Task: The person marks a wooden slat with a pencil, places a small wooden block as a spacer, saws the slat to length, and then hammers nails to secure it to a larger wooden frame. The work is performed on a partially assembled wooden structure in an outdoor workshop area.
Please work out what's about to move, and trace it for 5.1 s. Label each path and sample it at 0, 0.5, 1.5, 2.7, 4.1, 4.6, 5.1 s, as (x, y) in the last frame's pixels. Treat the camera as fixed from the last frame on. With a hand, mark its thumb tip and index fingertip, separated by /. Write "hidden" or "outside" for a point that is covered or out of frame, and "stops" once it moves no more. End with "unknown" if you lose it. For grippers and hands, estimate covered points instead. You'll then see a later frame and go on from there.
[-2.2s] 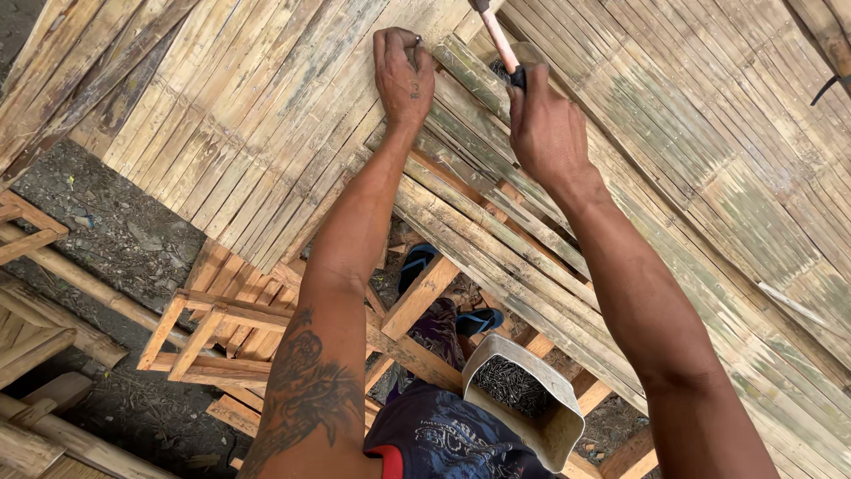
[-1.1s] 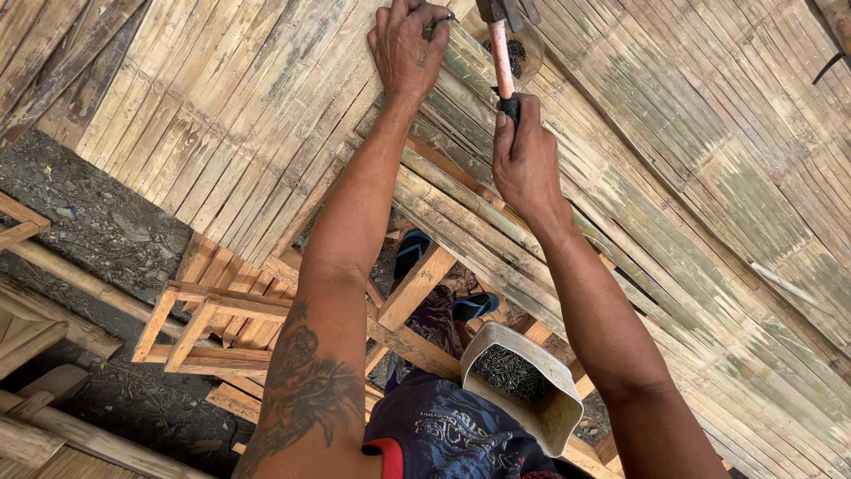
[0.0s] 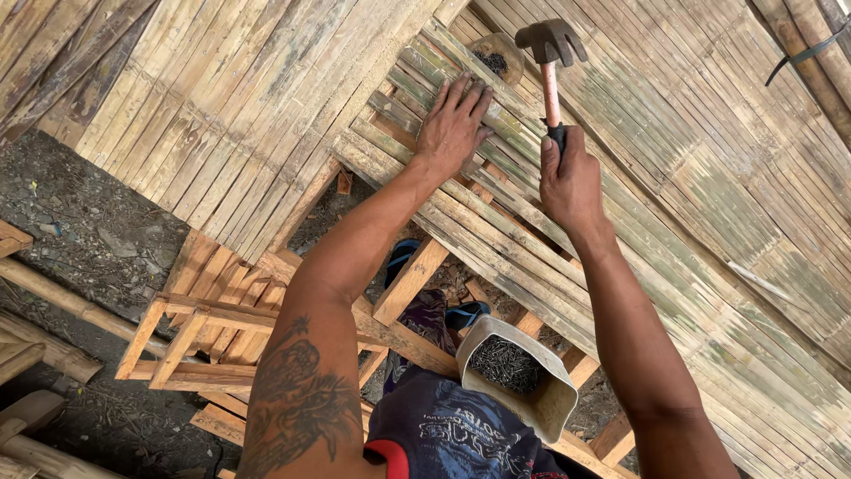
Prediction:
claw hammer with pink and black handle: (551, 90) (472, 74) (499, 69) (473, 39) (654, 325) (650, 358) (666, 374)
left hand: (492, 122)/(487, 79) (494, 137)/(483, 89) (495, 138)/(486, 88) (497, 133)/(485, 89) (518, 398)/(512, 394) (490, 368)/(489, 359) (541, 426)/(545, 419)
right hand: (544, 135)/(552, 143) (498, 105)/(525, 103) (504, 91)/(517, 75) (503, 69)/(512, 74) (629, 345)/(614, 350) (625, 376)/(609, 379) (644, 390)/(626, 389)

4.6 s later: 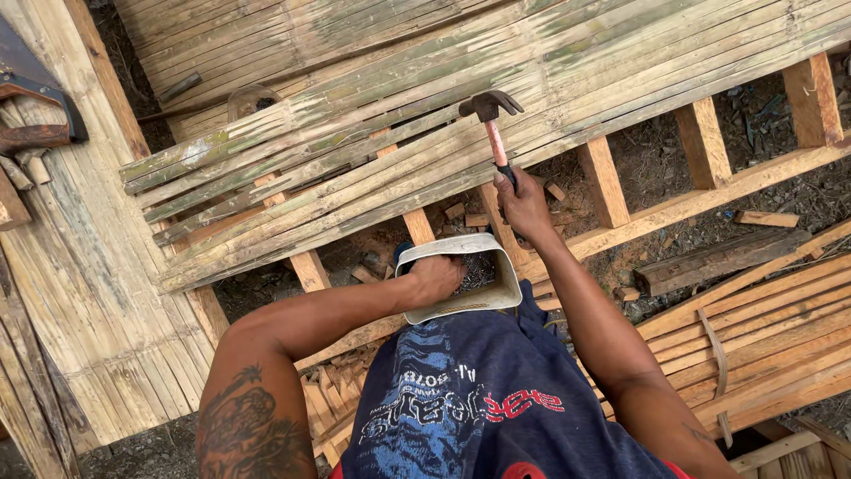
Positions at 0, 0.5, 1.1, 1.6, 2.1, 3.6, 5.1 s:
claw hammer with pink and black handle: (495, 141) (529, 132) (625, 63) (604, 71) (605, 34) (540, 83) (637, 12)
greenish split bamboo slat panel: (492, 122) (492, 122) (492, 122) (492, 122) (492, 122) (478, 115) (463, 108)
small metal nail: hidden hidden (559, 101) outside outside hidden hidden
left hand: (452, 279)/(450, 273) (483, 280)/(483, 272) (553, 101)/(547, 96) outside outside (416, 67)/(400, 60) (432, 69)/(403, 55)
right hand: (495, 175)/(500, 189) (526, 163)/(526, 177) (578, 94)/(574, 102) (575, 106)/(577, 113) (585, 64)/(593, 67) (519, 121)/(522, 128) (579, 42)/(580, 51)

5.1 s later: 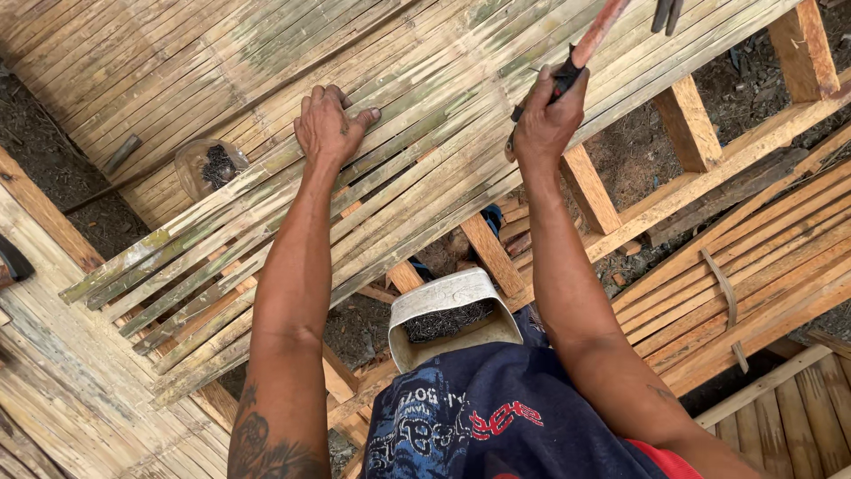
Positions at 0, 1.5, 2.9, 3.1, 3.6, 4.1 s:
claw hammer with pink and black handle: (598, 32) (434, 118) (327, 112) (325, 138) (431, 137) (424, 130)
greenish split bamboo slat panel: (425, 140) (422, 160) stops
left hand: (382, 122)/(347, 112) (381, 99)/(378, 92) (276, 144)/(272, 103) (276, 143)/(269, 100) (346, 135)/(319, 114) (347, 137)/(321, 121)
right hand: (538, 73)/(540, 81) (446, 153)/(449, 157) (350, 121)/(376, 129) (346, 144)/(376, 147) (433, 165)/(439, 151) (442, 153)/(452, 151)

